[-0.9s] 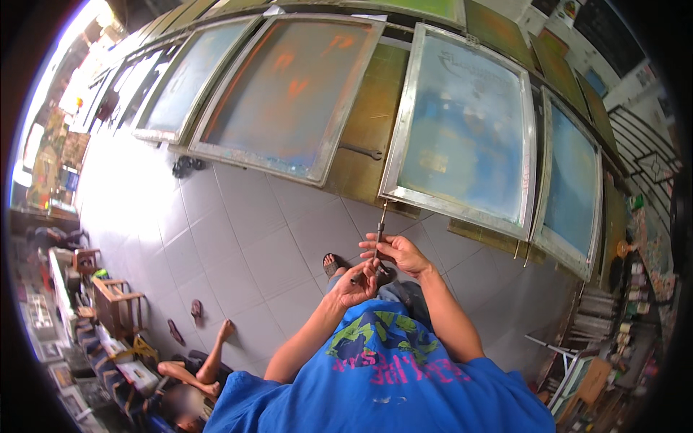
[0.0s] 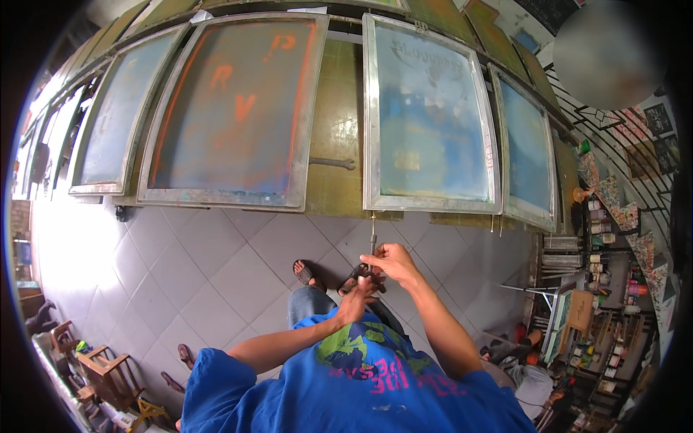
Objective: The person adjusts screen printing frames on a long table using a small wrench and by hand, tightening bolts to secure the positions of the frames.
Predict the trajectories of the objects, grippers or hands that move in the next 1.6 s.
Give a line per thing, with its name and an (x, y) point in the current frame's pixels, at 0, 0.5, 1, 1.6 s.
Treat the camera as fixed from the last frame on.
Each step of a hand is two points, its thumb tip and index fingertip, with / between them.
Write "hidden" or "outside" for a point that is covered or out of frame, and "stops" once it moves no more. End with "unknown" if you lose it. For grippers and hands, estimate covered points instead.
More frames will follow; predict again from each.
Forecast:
left hand: (362, 276)/(376, 277) (380, 287)/(367, 281) (363, 275)/(370, 275) (348, 268)/(368, 271)
right hand: (364, 258)/(372, 260) (369, 253)/(365, 254) (366, 249)/(356, 252) (356, 255)/(362, 256)

